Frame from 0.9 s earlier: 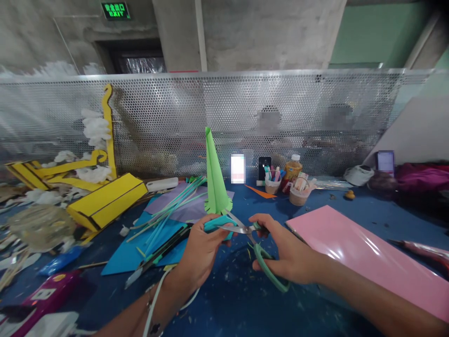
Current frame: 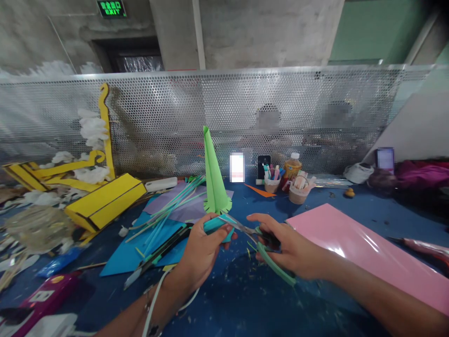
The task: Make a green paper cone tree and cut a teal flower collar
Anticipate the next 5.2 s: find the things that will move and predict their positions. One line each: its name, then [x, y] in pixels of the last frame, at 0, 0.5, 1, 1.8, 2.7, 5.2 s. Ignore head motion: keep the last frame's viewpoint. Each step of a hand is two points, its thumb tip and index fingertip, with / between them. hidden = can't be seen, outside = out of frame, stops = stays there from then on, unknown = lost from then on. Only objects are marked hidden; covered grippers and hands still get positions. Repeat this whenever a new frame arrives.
teal paper flower collar: [220, 227] [221, 228] [225, 228] [230, 236] [230, 233] [229, 231]
green-handled scissors: [258, 244] [261, 247] [263, 245] [261, 250] [261, 239] [278, 225]
left hand: [236, 223]/[225, 222] [239, 225]/[227, 230] [233, 220]/[227, 223] [240, 226]/[230, 232] [238, 224]/[228, 226] [234, 227]/[225, 219]
right hand: [257, 258]/[245, 223] [256, 262]/[243, 218] [257, 259]/[246, 215] [252, 265]/[242, 216] [248, 246]/[247, 209] unknown

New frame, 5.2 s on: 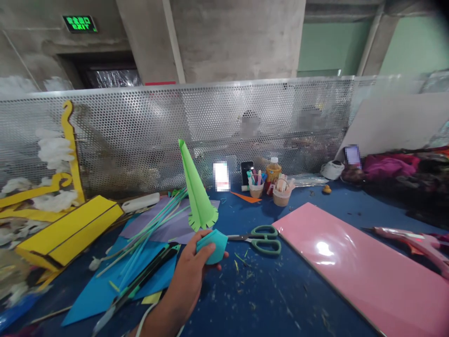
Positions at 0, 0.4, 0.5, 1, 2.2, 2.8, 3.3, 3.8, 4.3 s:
teal paper flower collar: [214, 245] [218, 247] [216, 255] [227, 254] [239, 236] [236, 237] [231, 237] [211, 191] [187, 169]
left hand: [218, 240]/[211, 232] [232, 253]/[222, 234] [239, 267]/[228, 237] [214, 240]/[230, 234] [243, 283]/[234, 239] [243, 280]/[237, 239] [204, 231]/[213, 227] [178, 188]/[182, 184] [167, 169]/[157, 154]

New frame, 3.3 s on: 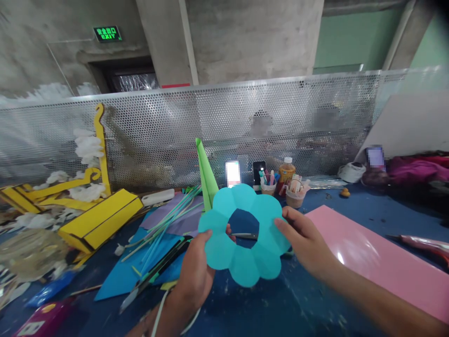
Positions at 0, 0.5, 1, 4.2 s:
green paper cone: [208, 184] [208, 184] [208, 184] [213, 218]
teal paper flower collar: [244, 233] [226, 188] [202, 167] [238, 298]
left hand: [218, 226]/[226, 223] [196, 183]/[198, 181] [183, 166]/[174, 152] [229, 276]/[229, 244]
right hand: [272, 216]/[280, 230] [260, 177]/[258, 172] [221, 154]/[221, 154] [266, 280]/[248, 254]

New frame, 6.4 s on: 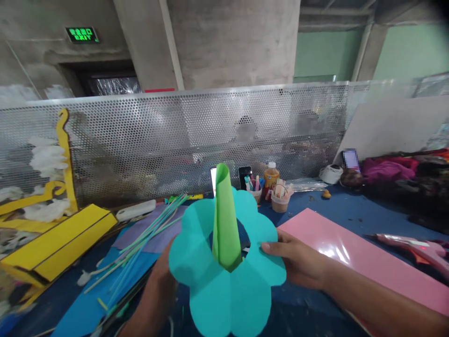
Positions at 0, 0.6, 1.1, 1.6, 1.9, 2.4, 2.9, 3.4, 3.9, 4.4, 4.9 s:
green paper cone: [217, 241] [226, 246] [198, 236] [169, 213] [137, 196] [152, 212] [155, 211] stops
teal paper flower collar: [228, 267] [313, 152] [235, 220] [212, 218] [212, 218] [212, 218] [215, 217] [229, 210] [238, 238] [244, 230] [241, 242]
green-handled scissors: [247, 250] [247, 250] [247, 250] [243, 251] [242, 251] [242, 251] [244, 250] [260, 257] stops
right hand: [262, 247]/[246, 237] [313, 181]/[316, 186] [255, 228]/[254, 218] [253, 253]/[245, 235] [253, 254]/[244, 240] [252, 254]/[245, 247] [253, 256]/[247, 250] [260, 233]/[261, 204] [264, 275]/[244, 233] [259, 244]/[254, 223] [258, 245]/[253, 225]

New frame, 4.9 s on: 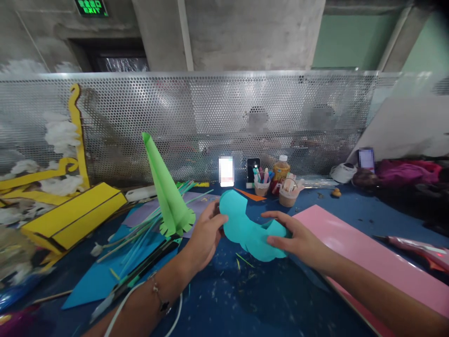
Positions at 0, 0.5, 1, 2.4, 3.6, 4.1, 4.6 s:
teal paper flower collar: [249, 231] [251, 220] [261, 227] [258, 251] [232, 221] [229, 219] [227, 218]
green-handled scissors: [269, 247] [269, 247] [269, 247] hidden [264, 230] [268, 229] [266, 244]
left hand: [233, 214]/[231, 202] [229, 204]/[228, 203] [247, 230]/[240, 213] [263, 254]/[259, 233] [238, 215]/[232, 214] [235, 210]/[230, 216] [244, 219]/[232, 220]
right hand: [265, 236]/[261, 216] [268, 233]/[267, 205] [279, 212]/[277, 216] [259, 248]/[263, 246] [270, 236]/[263, 228] [265, 242]/[266, 240] [260, 264]/[263, 242]

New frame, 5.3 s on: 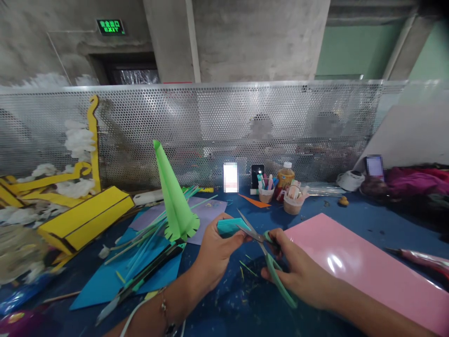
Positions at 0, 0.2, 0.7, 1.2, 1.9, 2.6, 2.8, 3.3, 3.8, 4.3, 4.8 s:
teal paper flower collar: [232, 226] [232, 226] [231, 224] [235, 227] [238, 230] [243, 234] [248, 240] [246, 233] [249, 242] [260, 251] [257, 262]
green-handled scissors: [268, 255] [267, 254] [273, 256] [275, 257] [270, 256] [272, 259] [275, 260] [280, 233] [271, 253] stops
left hand: [250, 230]/[238, 229] [251, 230]/[239, 229] [248, 231]/[237, 229] [248, 231]/[239, 232] [243, 224]/[236, 232] [250, 227]/[241, 235] [255, 231]/[245, 239] [255, 228]/[245, 231] [264, 245]/[253, 227] [255, 231]/[255, 241] [256, 233]/[264, 239]
right hand: [262, 268]/[266, 251] [263, 267]/[268, 252] [267, 266]/[280, 261] [265, 265]/[280, 261] [259, 264]/[276, 265] [260, 268]/[273, 268] [265, 266]/[270, 268] [270, 239]/[279, 246] [272, 244]/[267, 246] [275, 269]/[260, 271] [281, 271]/[293, 261]

